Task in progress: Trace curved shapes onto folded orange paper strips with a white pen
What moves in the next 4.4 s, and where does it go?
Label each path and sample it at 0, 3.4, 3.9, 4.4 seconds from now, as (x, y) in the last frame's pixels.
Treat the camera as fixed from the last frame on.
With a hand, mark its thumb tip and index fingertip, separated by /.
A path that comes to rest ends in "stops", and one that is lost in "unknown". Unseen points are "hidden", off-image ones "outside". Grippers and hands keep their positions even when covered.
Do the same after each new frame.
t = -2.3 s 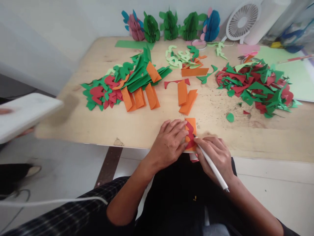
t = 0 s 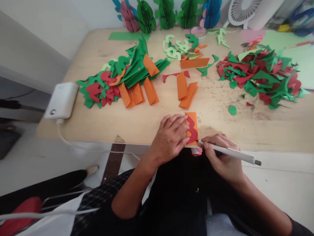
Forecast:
white pen: (230, 153) hidden hidden outside

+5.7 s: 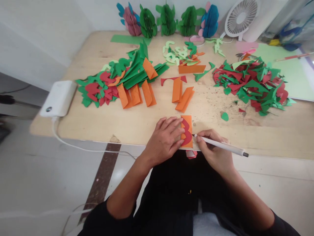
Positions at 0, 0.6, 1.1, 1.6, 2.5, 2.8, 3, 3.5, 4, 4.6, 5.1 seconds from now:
white pen: (221, 146) (220, 146) (220, 149) (221, 151) (219, 156) (217, 159) (229, 156) (204, 147) (203, 150) (211, 137) (207, 130)
right hand: (198, 137)/(197, 140) (197, 137)/(197, 139) (198, 138)/(198, 142) (198, 140)/(198, 143) (197, 145)/(196, 148) (194, 146)/(193, 150) (201, 144)/(199, 145) (192, 134)/(186, 127) (191, 136)/(186, 129) (192, 127)/(186, 123) (187, 124)/(185, 124)

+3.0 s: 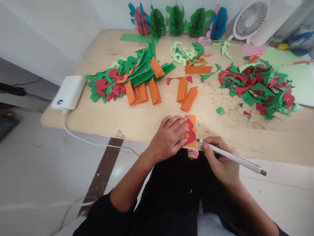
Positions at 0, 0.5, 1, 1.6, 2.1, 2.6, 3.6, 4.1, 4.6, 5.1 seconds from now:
white pen: (232, 157) (208, 147) (206, 149) (215, 137) (211, 130) (209, 130) (212, 136) (213, 138) (214, 138) (212, 132)
right hand: (204, 143)/(203, 145) (196, 133)/(190, 126) (195, 136)/(191, 128) (196, 127)/(191, 122) (192, 123)/(189, 123) (190, 123)/(189, 123) (194, 126)/(191, 128) (195, 128)/(193, 129) (195, 128)/(193, 130) (191, 125)/(189, 128)

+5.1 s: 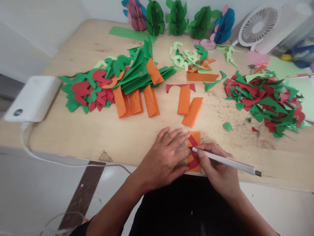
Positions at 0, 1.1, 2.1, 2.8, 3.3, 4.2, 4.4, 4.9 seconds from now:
white pen: (226, 161) (230, 165) (225, 162) (231, 163) (230, 163) (237, 165) (237, 180) (221, 199)
right hand: (198, 149)/(196, 152) (203, 150)/(199, 151) (199, 149)/(196, 152) (203, 150)/(199, 151) (203, 149)/(200, 150) (206, 152)/(203, 151) (210, 160)/(204, 155) (204, 171)/(196, 163)

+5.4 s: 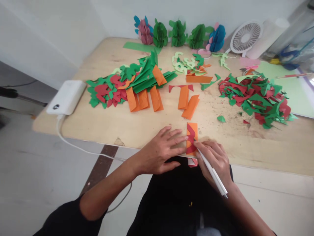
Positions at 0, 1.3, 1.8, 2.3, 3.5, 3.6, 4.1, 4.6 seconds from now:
white pen: (211, 170) (214, 154) (216, 157) (219, 160) (214, 167) (214, 167) (218, 155) (216, 155)
right hand: (199, 151)/(192, 145) (195, 143)/(192, 144) (197, 145)/(194, 145) (199, 146)/(196, 148) (198, 150)/(192, 146) (198, 150)/(192, 146) (195, 148)/(192, 151) (195, 148)/(192, 151)

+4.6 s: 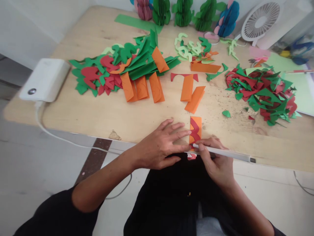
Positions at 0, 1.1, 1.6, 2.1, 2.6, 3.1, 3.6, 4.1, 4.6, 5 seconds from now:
white pen: (224, 153) (227, 153) (230, 152) (224, 149) (224, 148) (228, 147) (230, 147) (227, 145) (230, 150) (228, 151)
right hand: (200, 145)/(196, 148) (203, 143)/(198, 146) (204, 141)/(201, 145) (201, 142)/(197, 147) (200, 142)/(197, 146) (204, 140)/(201, 145) (205, 139)/(202, 143) (204, 137)/(200, 140) (205, 141)/(202, 144) (204, 141)/(201, 146)

